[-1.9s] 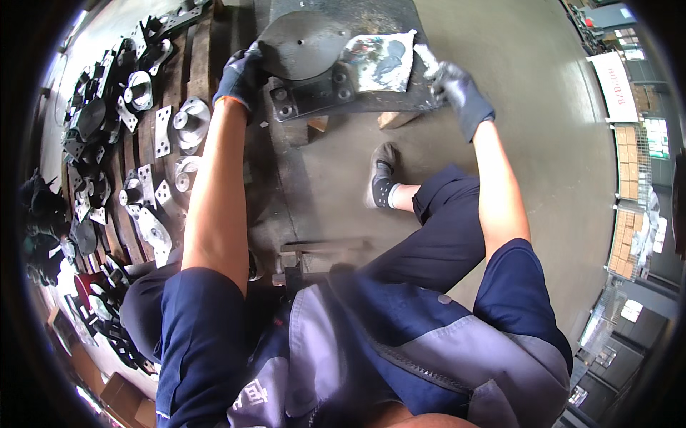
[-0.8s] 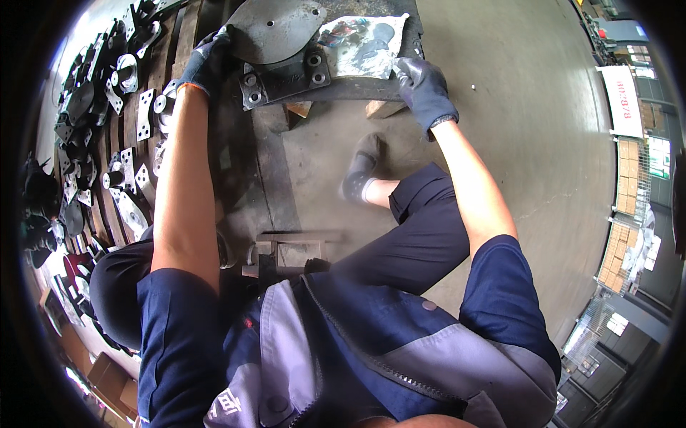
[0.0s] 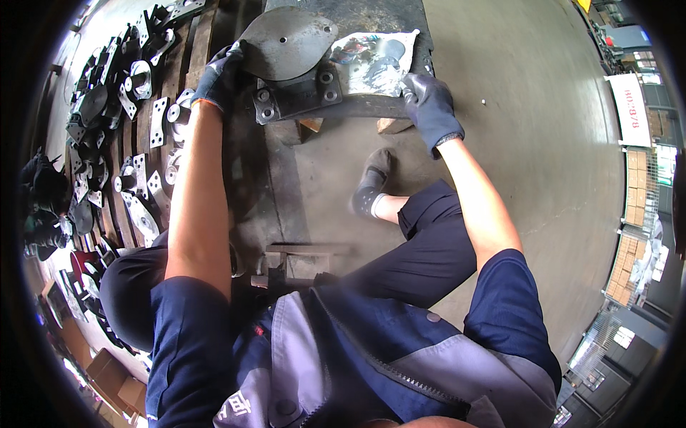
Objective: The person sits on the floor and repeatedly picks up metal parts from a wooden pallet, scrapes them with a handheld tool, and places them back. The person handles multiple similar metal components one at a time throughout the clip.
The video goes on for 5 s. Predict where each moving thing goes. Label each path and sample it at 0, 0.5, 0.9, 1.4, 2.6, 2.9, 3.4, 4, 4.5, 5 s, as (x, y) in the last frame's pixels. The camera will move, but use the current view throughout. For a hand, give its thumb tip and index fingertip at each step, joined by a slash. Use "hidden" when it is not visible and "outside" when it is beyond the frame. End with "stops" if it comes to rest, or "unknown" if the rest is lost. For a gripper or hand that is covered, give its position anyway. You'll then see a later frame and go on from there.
metal mount with oval plate and four-hole base: (290, 61) (289, 60) (290, 60) (294, 64) (304, 58) (304, 59) (302, 58) (301, 58) (301, 58) (299, 49)
thin metal scraper tool: (407, 92) (406, 89) (399, 85) (391, 82) (300, 84) (307, 83) (325, 82) (308, 85) (327, 82) (348, 78)
left hand: (241, 47)/(247, 45) (241, 47)/(246, 45) (241, 46)/(246, 45) (261, 28)/(264, 36) (274, 35)/(283, 29) (272, 36)/(285, 28) (272, 34)/(280, 30) (273, 35)/(277, 34) (272, 34)/(278, 32) (266, 37)/(265, 31)
right hand: (409, 92)/(405, 79) (409, 87)/(406, 75) (402, 90)/(395, 79) (404, 88)/(395, 80) (329, 84)/(304, 77) (331, 83)/(322, 75) (359, 85)/(350, 84) (326, 90)/(329, 86) (361, 89)/(347, 82) (367, 102)/(359, 86)

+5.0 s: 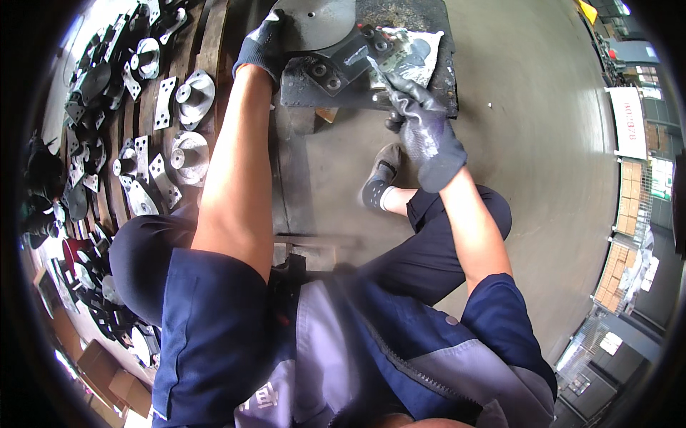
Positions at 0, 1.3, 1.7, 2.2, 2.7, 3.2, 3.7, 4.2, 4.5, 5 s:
thin metal scraper tool: (378, 72) (357, 76) (341, 81) (361, 67) (361, 70) (351, 74) (334, 78) (360, 71) stops
left hand: (293, 21)/(291, 16) (287, 41)/(277, 26) (280, 29)/(277, 22) (277, 27)/(274, 18) (278, 36)/(275, 25) (281, 31)/(280, 17) (287, 33)/(282, 16) (283, 25)/(280, 21) (283, 28)/(279, 23) (289, 34)/(286, 23)
right hand: (396, 97)/(388, 81) (362, 87)/(358, 74) (351, 93)/(345, 79) (374, 83)/(374, 70) (366, 86)/(365, 73) (356, 91)/(356, 76) (343, 96)/(340, 81) (366, 91)/(365, 76) (370, 88)/(368, 78) (365, 94)/(365, 78)

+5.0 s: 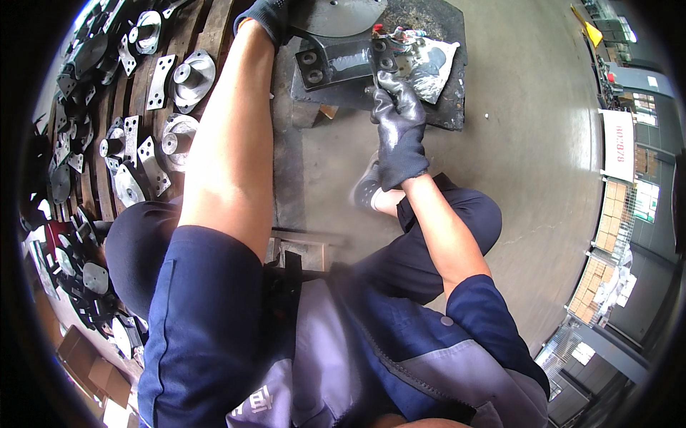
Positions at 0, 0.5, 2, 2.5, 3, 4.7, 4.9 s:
metal mount with oval plate and four-hole base: (340, 32) (339, 32) (299, 50) (288, 48) (294, 47) (300, 46) (305, 43)
thin metal scraper tool: (374, 74) (358, 68) (391, 92) (355, 86) (423, 73) (428, 81) (396, 77)
left hand: (299, 22)/(298, 11) (296, 23)/(291, 12) (253, 18)/(264, 25) (237, 34)/(250, 37) (239, 34)/(252, 38) (247, 23)/(258, 28) (251, 19)/(263, 22)
right hand: (376, 96)/(378, 79) (359, 95)/(364, 80) (407, 114)/(398, 103) (373, 107)/(363, 89) (428, 86)/(424, 77) (432, 93)/(431, 84) (403, 93)/(400, 82)

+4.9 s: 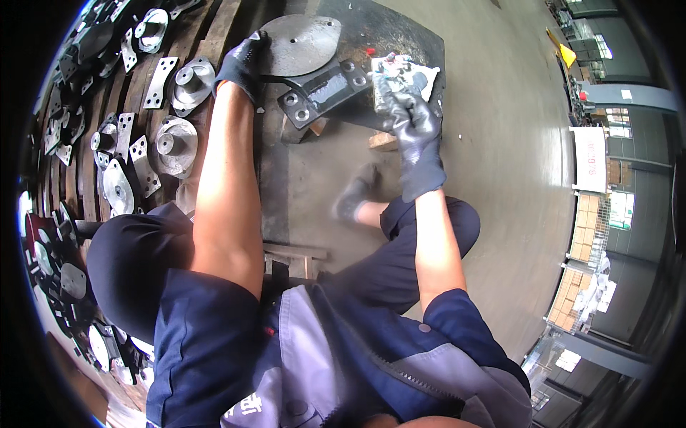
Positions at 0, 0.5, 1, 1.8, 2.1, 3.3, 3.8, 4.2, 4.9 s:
thin metal scraper tool: (388, 95) (358, 83) (357, 87) (345, 91) (335, 96) (350, 86) (332, 94) (317, 103) (332, 93)
left hand: (262, 31)/(270, 35) (262, 44)/(267, 38) (256, 32)/(265, 45) (261, 46)/(263, 45) (265, 46)/(264, 42) (259, 35)/(267, 43) stops
right hand: (393, 109)/(391, 99) (375, 108)/(368, 92) (374, 107)/(372, 94) (357, 109)/(353, 96) (351, 114)/(344, 101) (360, 105)/(360, 94) (347, 117)/(342, 106) (335, 124)/(329, 118) (349, 114)/(343, 100)

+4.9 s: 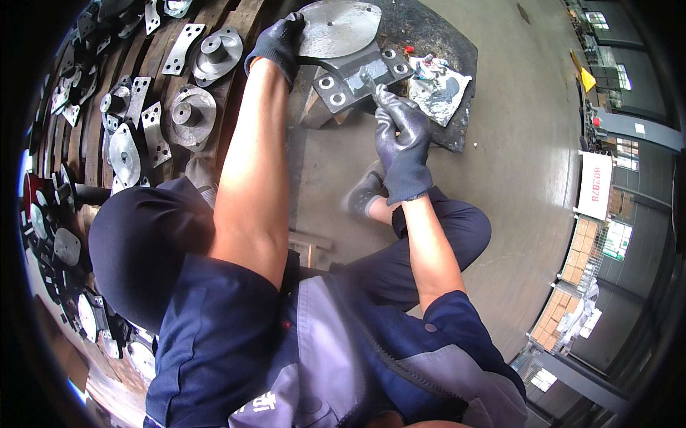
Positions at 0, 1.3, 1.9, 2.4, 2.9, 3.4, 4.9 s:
thin metal scraper tool: (371, 86) (364, 89) (375, 86) (426, 98) (458, 119) (450, 121) (396, 85)
right hand: (385, 110)/(381, 95) (378, 113)/(376, 103) (389, 110)/(383, 98) (431, 104)/(431, 95) (461, 127)/(462, 123) (455, 123)/(456, 119) (414, 110)/(411, 93)

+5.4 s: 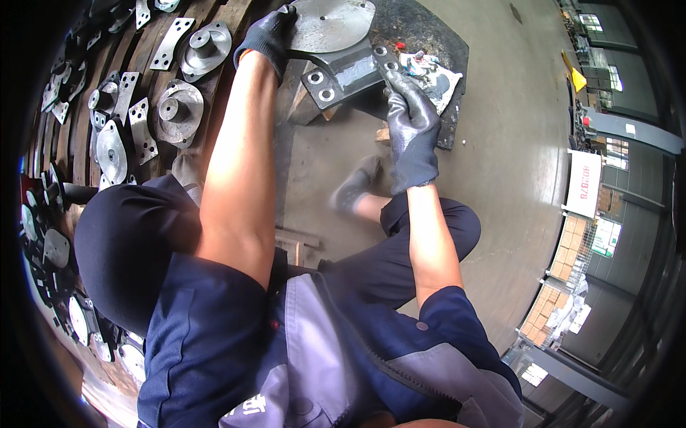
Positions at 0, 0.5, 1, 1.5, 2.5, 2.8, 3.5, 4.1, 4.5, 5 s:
metal mount with oval plate and four-hole base: (334, 43) (334, 43) (336, 43) (332, 43) (334, 43) (334, 44) (345, 41) outside (71, 243) (126, 289)
thin metal scraper tool: (384, 75) (374, 80) (354, 87) (381, 79) (360, 87) (344, 93) (382, 113) (374, 70) (433, 56) (407, 61)
left hand: (292, 12)/(292, 15) (291, 10)/(292, 17) (296, 6)/(301, 17) (291, 11)/(290, 20) (287, 11)/(293, 19) (286, 8)/(292, 17) (310, 25)/(310, 31) unknown
right hand: (394, 94)/(393, 81) (384, 101)/(383, 87) (369, 111)/(363, 99) (393, 101)/(390, 86) (376, 111)/(371, 94) (365, 115)/(356, 103) (413, 102)/(395, 84) (386, 62)/(360, 54) (432, 60)/(415, 47) (418, 49)/(396, 45)

